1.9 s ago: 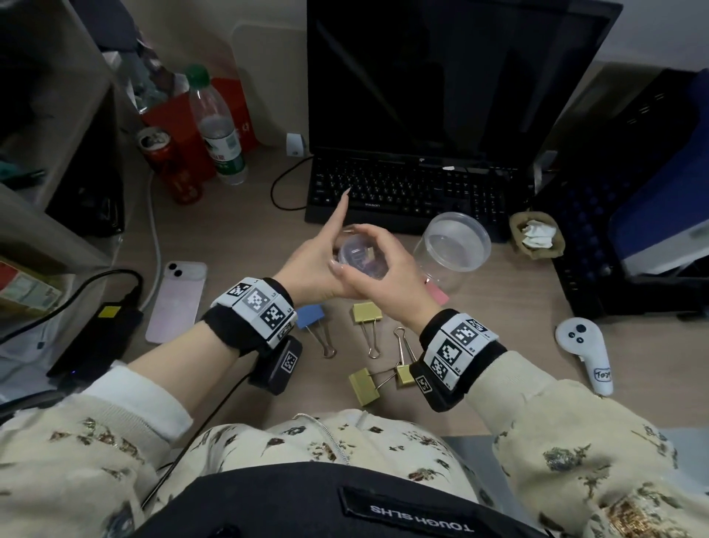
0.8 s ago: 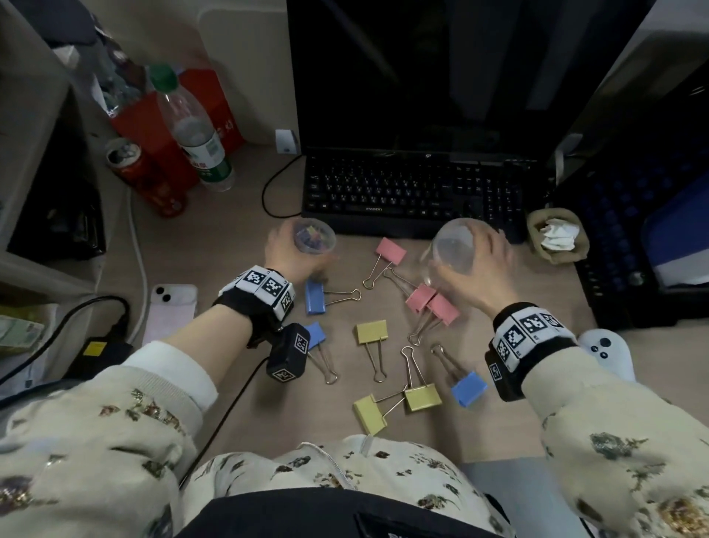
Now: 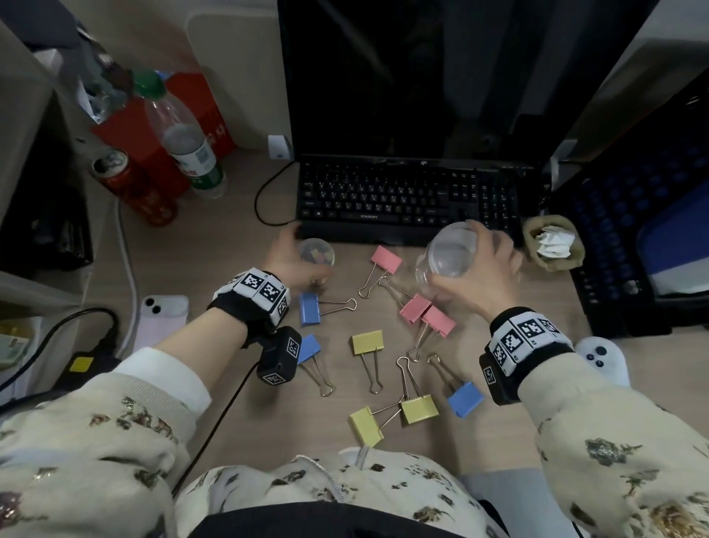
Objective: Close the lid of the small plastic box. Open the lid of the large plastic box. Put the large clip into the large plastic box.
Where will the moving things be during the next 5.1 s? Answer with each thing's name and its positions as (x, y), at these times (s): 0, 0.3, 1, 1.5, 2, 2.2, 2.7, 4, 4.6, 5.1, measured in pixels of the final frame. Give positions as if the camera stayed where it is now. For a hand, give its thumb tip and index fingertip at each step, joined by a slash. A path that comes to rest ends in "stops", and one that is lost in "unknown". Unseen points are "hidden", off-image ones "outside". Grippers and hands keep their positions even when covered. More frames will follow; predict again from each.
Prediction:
large clear plastic box: (448, 258) (398, 239) (368, 298) (340, 290) (343, 283) (347, 286) (375, 309) (373, 321) (373, 342) (366, 356)
large clear round lid: (456, 250) (429, 235) (416, 276) (490, 272) (495, 317) (484, 305) (479, 299) stops
large pink binder clip: (438, 322) (438, 322) (438, 322) (438, 322) (438, 322) (438, 322) (438, 322) (440, 329) (398, 294) (362, 320)
left hand: (335, 268)/(298, 229) (379, 241)/(357, 201) (359, 259)/(368, 230) (325, 250)/(339, 250) (327, 245)/(333, 251) (332, 251)/(335, 248) (352, 268)/(364, 259) (351, 296)/(344, 292) (362, 297)/(364, 297) (358, 302)/(364, 307)
right hand: (428, 276)/(472, 224) (396, 259)/(460, 195) (375, 308)/(435, 210) (458, 291)/(496, 240) (494, 288)/(485, 291) (506, 293)/(491, 299) (461, 279)/(452, 273) (431, 339)/(446, 318) (389, 303)/(398, 295) (372, 318)/(375, 299)

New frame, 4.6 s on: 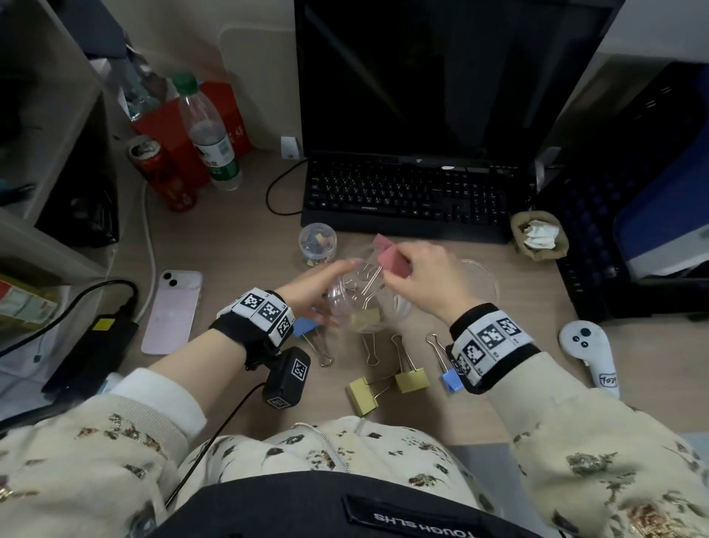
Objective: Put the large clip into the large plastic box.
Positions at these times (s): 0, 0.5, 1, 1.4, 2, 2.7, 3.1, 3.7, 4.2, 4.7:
large clear plastic box: (368, 293) (363, 305) (354, 282) (358, 283) (368, 290) (361, 295) (356, 291) (346, 279) (350, 281) (344, 278)
large pink binder clip: (392, 261) (359, 289) (349, 273) (353, 273) (362, 281) (354, 282) (350, 279) (337, 266) (341, 268) (334, 268)
large pink binder clip: hidden hidden (408, 290) (411, 304) (415, 234) (385, 305) (377, 307) (364, 293) (367, 296) (361, 293)
large pink binder clip: (382, 243) (382, 243) (382, 243) (382, 243) (382, 243) (382, 243) (382, 243) (382, 247) (395, 254) (392, 268)
left hand: (360, 262)/(362, 267) (356, 268)/(362, 274) (330, 259)/(330, 266) (333, 262)/(335, 265) (340, 254)/(347, 268) (341, 255)/(351, 265) (333, 252)/(345, 269) (314, 252)/(321, 262) (321, 251)/(328, 264) (312, 248)/(321, 259)
right hand: (384, 269)/(393, 265) (369, 288)/(373, 273) (414, 292)/(419, 266) (408, 308)/(416, 291) (402, 248)/(410, 210) (383, 295)/(377, 291) (370, 247)/(366, 243) (395, 275)/(380, 236) (406, 272)/(396, 253) (398, 276)/(396, 251)

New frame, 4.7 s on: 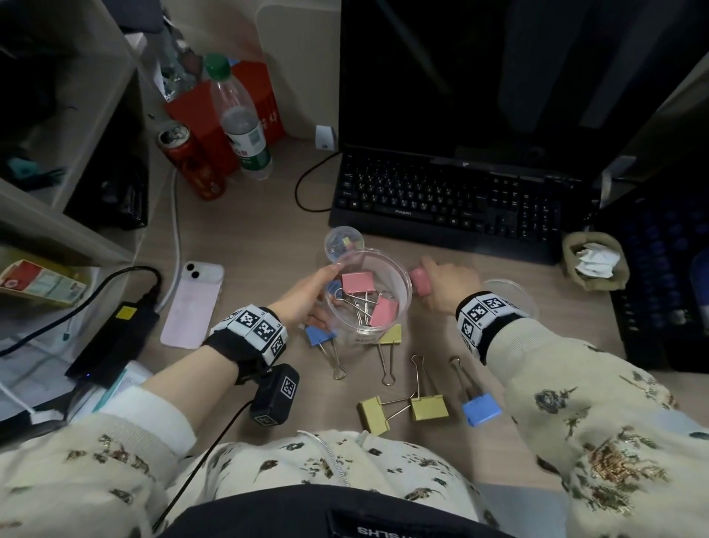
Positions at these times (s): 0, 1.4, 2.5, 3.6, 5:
large clear plastic box: (367, 293) (377, 309) (365, 308) (360, 330) (361, 308)
large pink binder clip: (358, 283) hidden (351, 298) (351, 316) (350, 294)
large pink binder clip: (383, 312) (396, 336) (384, 317) hidden (379, 309)
large pink binder clip: (420, 281) (366, 328) (355, 335) (344, 354) (349, 330)
large yellow binder clip: (429, 407) (429, 407) hidden (379, 352) (381, 324)
large yellow binder clip: (389, 335) (389, 335) (389, 335) hidden (456, 298)
left hand: (336, 261)/(344, 267) (365, 290)/(366, 298) (341, 286)/(346, 299) (349, 300)/(346, 304) (334, 283)/(338, 282)
right hand: (426, 291)/(426, 263) (363, 298)/(390, 324) (420, 387)/(438, 384) (382, 327)/(384, 323) (451, 309)/(458, 296)

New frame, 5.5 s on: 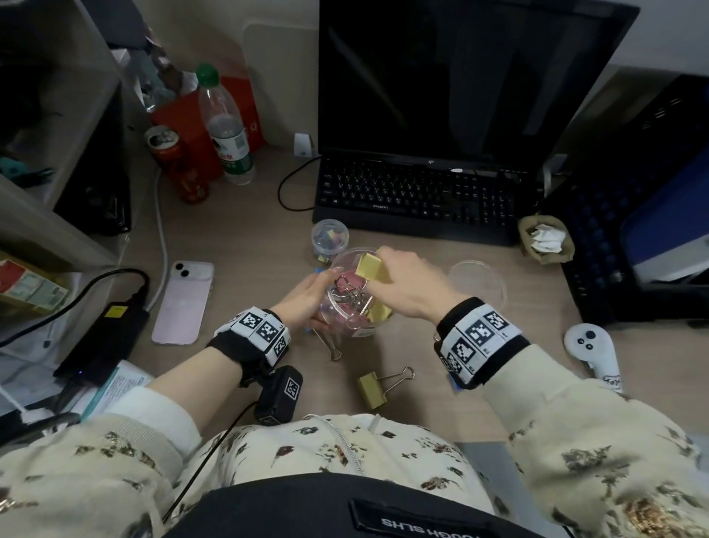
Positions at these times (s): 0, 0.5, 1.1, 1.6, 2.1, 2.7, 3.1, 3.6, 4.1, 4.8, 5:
large clear plastic box: (358, 293) (354, 298) (337, 284) (334, 287) (340, 288) (342, 293) (345, 296) (329, 291) (290, 272) (330, 287) (340, 298)
large pink binder clip: (347, 283) (343, 290) (318, 278) (314, 280) (320, 281) (322, 286) hidden hidden hidden hidden hidden
large pink binder clip: (342, 317) (338, 323) (327, 314) (323, 318) (329, 319) (328, 324) (332, 327) (320, 325) (285, 307) (319, 320) (326, 329)
large yellow binder clip: (378, 312) (374, 320) (357, 294) (353, 299) (358, 301) (361, 306) (366, 310) (348, 305) (311, 281) (348, 300) (357, 311)
large yellow binder clip: (369, 266) (358, 273) (338, 268) (336, 272) (342, 273) (345, 278) (347, 277) (329, 275) (283, 258) (327, 270) (339, 282)
large yellow binder clip: (372, 389) (372, 389) (372, 389) (370, 389) (373, 381) (404, 255) (326, 302) (313, 301) (271, 281) (311, 293) (322, 303)
large blue binder clip: hidden hidden hidden hidden hidden hidden hidden hidden (315, 317) (381, 319) (397, 259)
left hand: (337, 269)/(340, 274) (344, 270)/(342, 281) (307, 264)/(317, 273) (306, 264)/(314, 270) (312, 266)/(319, 274) (315, 269)/(321, 273) (324, 269)/(330, 281) (299, 266)/(308, 271) (256, 255)/(275, 267) (300, 262)/(312, 271) (313, 272)/(323, 285)
right hand: (365, 278)/(380, 268) (358, 279)/(372, 265) (383, 280)/(392, 278) (406, 382)/(391, 360) (409, 367)/(400, 362) (441, 255)/(441, 287) (354, 269)/(376, 297) (363, 258)/(371, 253) (334, 346)/(351, 328) (402, 308)/(419, 322) (418, 257)/(431, 280)

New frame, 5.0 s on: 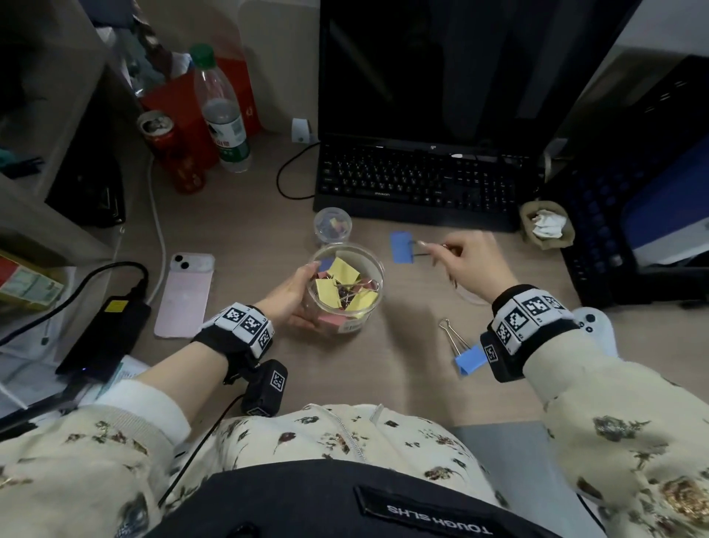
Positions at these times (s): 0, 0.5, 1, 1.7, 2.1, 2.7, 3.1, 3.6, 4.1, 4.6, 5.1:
large clear plastic box: (345, 287) (361, 310) (367, 318) (366, 318) (364, 316) (361, 295) (355, 302) (339, 297) (327, 290) (342, 292) (344, 297)
large yellow binder clip: (362, 301) (369, 320) (377, 341) (376, 339) (376, 334) (378, 310) (370, 321) (357, 314) (346, 308) (360, 310) (362, 313)
large yellow binder clip: (343, 272) (365, 294) (372, 304) (371, 301) (369, 299) (364, 280) (358, 287) (339, 281) (327, 273) (343, 276) (345, 281)
large yellow binder clip: (328, 293) (347, 312) (348, 307) (347, 305) (345, 304) hidden hidden hidden hidden hidden (323, 282)
large blue binder clip: (402, 247) (374, 327) (350, 333) (348, 330) (348, 328) (350, 311) (346, 322) (328, 319) (316, 310) (331, 312) (332, 316)
large blue binder clip: (471, 359) (471, 359) (471, 359) (464, 366) (425, 279) (349, 286) (340, 298) (316, 290) (302, 280) (318, 283) (322, 289)
large blue binder clip: (325, 265) (325, 265) (325, 265) (325, 265) (325, 265) hidden hidden hidden hidden hidden (381, 267)
left hand: (317, 262)/(327, 275) (345, 281)/(350, 295) (353, 284)/(354, 302) (348, 285)/(349, 299) (345, 284)/(352, 295) (336, 271)/(346, 291) (334, 275)/(345, 296) (306, 272)/(320, 281) (290, 265)/(308, 274) (311, 265)/(327, 281) (315, 270)/(329, 278)
right hand: (423, 245)/(437, 267) (376, 288)/(404, 298) (396, 262)/(407, 277) (449, 329)/(460, 335) (434, 225)/(452, 259) (381, 259)/(379, 285) (369, 286)/(396, 309) (385, 244)/(388, 257) (366, 288)/(364, 271) (398, 303)/(384, 291) (403, 266)/(397, 257)

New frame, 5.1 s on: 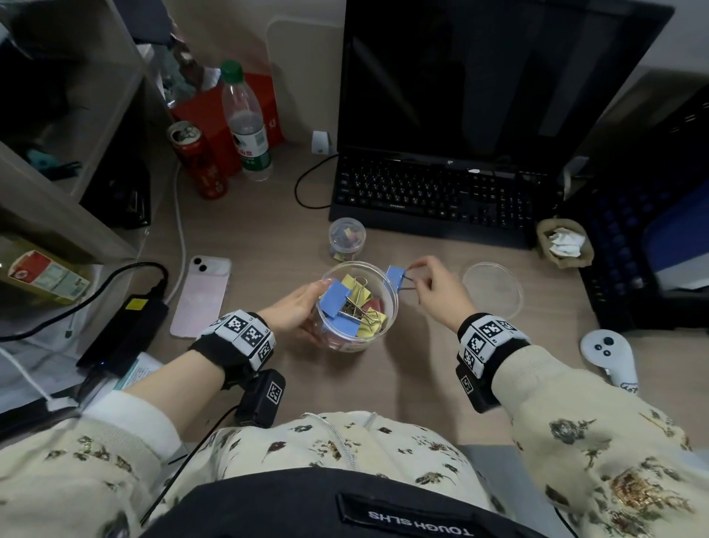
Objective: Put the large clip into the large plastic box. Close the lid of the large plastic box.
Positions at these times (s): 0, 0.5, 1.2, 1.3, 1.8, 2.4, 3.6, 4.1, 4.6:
large clear plastic box: (354, 306) (372, 313) (369, 314) (369, 314) (379, 315) (399, 303) stops
large clear round lid: (492, 291) (492, 291) (492, 291) (492, 291) (492, 291) (492, 291) (450, 290) (457, 243) (396, 256)
large yellow binder clip: (372, 323) (388, 326) hidden hidden hidden (418, 311) (418, 311) (418, 311) hidden
large yellow binder clip: (357, 291) (374, 296) hidden hidden hidden hidden hidden hidden hidden
large yellow binder clip: (335, 291) hidden hidden hidden hidden hidden (371, 300) hidden hidden
large blue binder clip: (342, 325) (361, 328) (361, 332) (359, 332) (374, 335) (400, 322) stops
large blue binder clip: (333, 297) (355, 304) (355, 303) (353, 303) (361, 315) (381, 301) stops
large blue binder clip: (393, 278) (405, 260) (384, 292) (385, 294) (394, 295) (410, 284) (411, 284) (411, 284) hidden
left hand: (328, 279)/(341, 287) (354, 284)/(362, 304) (357, 282)/(356, 291) (354, 285)/(356, 296) (366, 291)/(358, 301) (380, 295)/(378, 310) (362, 289)/(352, 287) (362, 264)/(360, 262) (378, 259)/(389, 278)
right hand: (415, 279)/(410, 269) (448, 235)/(445, 225) (351, 312)/(359, 288) (357, 322)/(364, 294) (386, 321)/(380, 308) (467, 281)/(471, 250) (430, 302)/(470, 269) (436, 261)/(481, 206) (386, 275)/(413, 218)

